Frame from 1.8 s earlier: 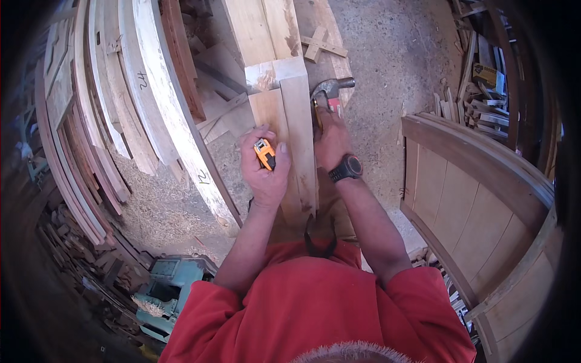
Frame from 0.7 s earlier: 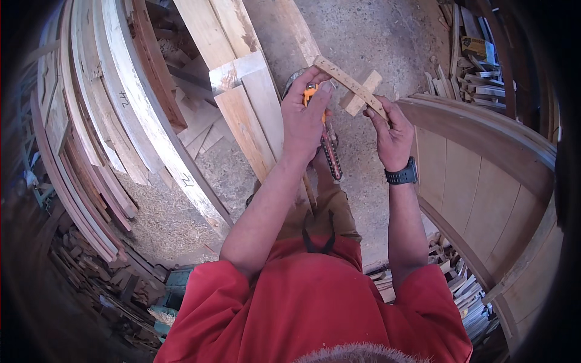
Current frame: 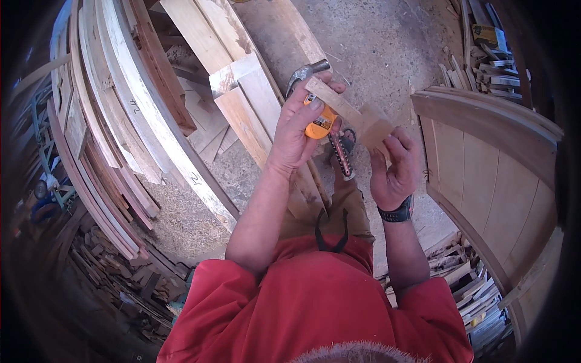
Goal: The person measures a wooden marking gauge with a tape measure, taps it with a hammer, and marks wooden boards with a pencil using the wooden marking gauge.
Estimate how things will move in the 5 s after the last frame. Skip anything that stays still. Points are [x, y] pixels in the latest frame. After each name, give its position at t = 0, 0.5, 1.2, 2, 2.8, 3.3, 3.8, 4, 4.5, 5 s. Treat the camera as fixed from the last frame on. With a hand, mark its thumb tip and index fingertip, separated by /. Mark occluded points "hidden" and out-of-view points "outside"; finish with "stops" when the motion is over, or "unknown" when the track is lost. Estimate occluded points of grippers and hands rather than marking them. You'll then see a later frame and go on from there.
orange tape measure: [320, 120] [326, 122] [324, 129] [322, 124] [325, 121] [326, 117] [328, 121] [326, 121] [328, 138] [329, 138]
wooden marking gauge: [365, 123] [371, 126] [374, 132] [360, 136] [357, 144] [359, 141] [360, 141] [360, 141] [357, 146] [352, 151]
left hand: [319, 100]/[327, 74] [325, 100]/[334, 75] [325, 117]/[332, 90] [330, 103]/[337, 88] [344, 113]/[348, 101] [347, 115]/[348, 100] [348, 119]/[348, 101] [345, 117]/[347, 100] [340, 115]/[345, 97] [336, 109]/[350, 101]
right hand: [374, 147]/[385, 134] [377, 152]/[386, 142] [378, 156]/[389, 147] [376, 154]/[384, 143] [353, 102]/[351, 94] [353, 103]/[350, 92] [357, 106]/[351, 97] [354, 106]/[348, 96] [348, 101]/[343, 93] [353, 98]/[349, 91]

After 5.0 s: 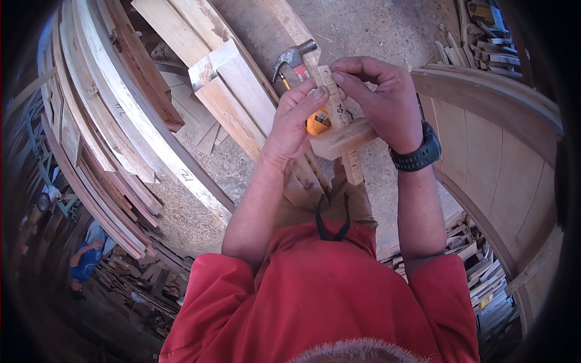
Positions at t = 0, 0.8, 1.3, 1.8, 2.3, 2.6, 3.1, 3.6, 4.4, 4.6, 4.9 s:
orange tape measure: [318, 122] [312, 122] [311, 117] [314, 114] [308, 114] [310, 116] [338, 110] [343, 95] [348, 86] stops
wooden marking gauge: [342, 134] [339, 134] [336, 127] [339, 121] [334, 121] [337, 122] [359, 105] [359, 86] [355, 68] [357, 63] [355, 71]
red-handled claw hammer: [300, 71] [300, 71] [300, 71] [300, 71] [297, 66] [332, 78] [389, 82] [385, 66] [383, 56] [390, 69] [367, 86]
left hand: [323, 91]/[338, 81] [324, 93]/[335, 88] [321, 86]/[334, 79] [326, 84]/[329, 77] [318, 81]/[321, 75] [317, 85]/[324, 77] [337, 81]/[339, 85] [337, 67]/[336, 72] [333, 60]/[336, 64] stops
right hand: [340, 77]/[336, 69] [336, 76]/[335, 73] [344, 79]/[335, 70] [350, 109]/[350, 101] [325, 140]/[335, 122] [340, 127]/[345, 121] [388, 121]/[391, 122] [386, 100]/[388, 100] [385, 85]/[387, 89] [388, 107]/[388, 107] [382, 129]/[384, 131]

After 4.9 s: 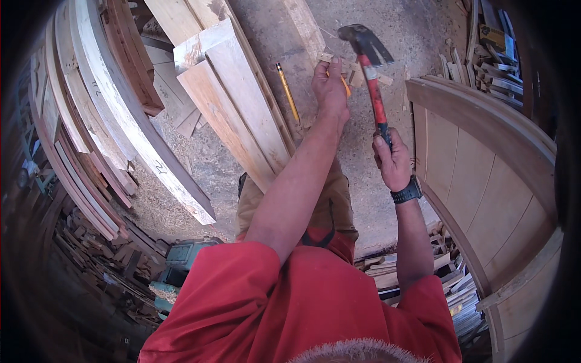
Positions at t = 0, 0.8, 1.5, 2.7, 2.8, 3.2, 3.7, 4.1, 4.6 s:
orange tape measure: [346, 87] [341, 97] [337, 107] [298, 117] [295, 114] [281, 114] [238, 94] [212, 109] [223, 104]
wooden marking gauge: [357, 73] [366, 71] [365, 106] [336, 118] [333, 109] [325, 79] [294, 54] [269, 46] [280, 28]
red-handled claw hammer: [376, 95] [358, 101] [419, 83] [283, 33] [230, 1] stops
left hand: [335, 56]/[339, 63] [336, 62]/[340, 60] [333, 80]/[333, 64] [290, 90]/[301, 70] [290, 89]/[296, 66] [276, 75]/[274, 62] [250, 76]/[245, 64] [237, 94]/[198, 85] [256, 94]/[212, 82]
right hand: [376, 138]/[377, 140] [367, 141]/[371, 147] [410, 130]/[408, 137] [322, 72]/[329, 51] [341, 89]/[347, 74] [318, 138]/[342, 105] [287, 55]/[317, 21] [271, 38]/[284, 19] [274, 22]/[295, 4]

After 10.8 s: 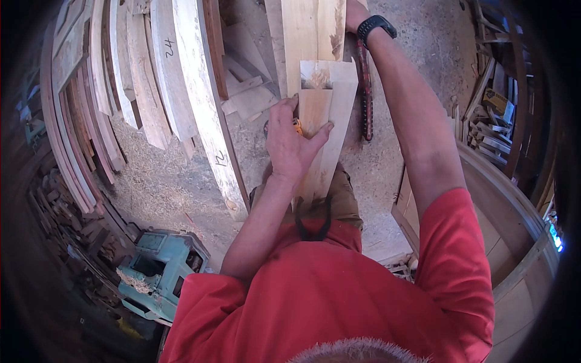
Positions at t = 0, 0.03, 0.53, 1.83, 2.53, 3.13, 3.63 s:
yellow pencil: hidden hidden hidden [394, 96] [364, 65] stops
right hand: [323, 5]/outside [324, 8]/outside [337, 14]/[337, 0] [381, 81]/[374, 77] [327, 58]/[327, 62] [327, 64]/[328, 70] [328, 66]/[330, 74]

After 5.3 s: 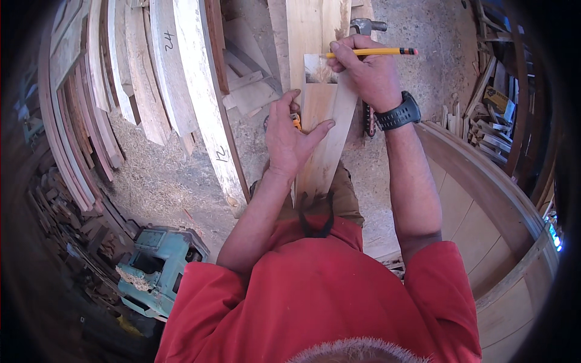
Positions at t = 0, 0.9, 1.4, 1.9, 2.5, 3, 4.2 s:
orange tape measure: [296, 121] [295, 120] [295, 120] [294, 120] [227, 122] [228, 114] [245, 117]
yellow pencil: [370, 52] [370, 59] [376, 54] [367, 125] [350, 124] [356, 125] [451, 183]
rebated wooden post: [327, 124] [327, 124] [327, 124] [328, 125] [324, 125] [324, 129] [407, 189]
right hand: [335, 45]/[334, 52] [332, 58]/[335, 67] [339, 47]/[336, 53] [358, 103]/[355, 97] [342, 101]/[343, 106] [347, 99]/[348, 109] [454, 159]/[449, 151]

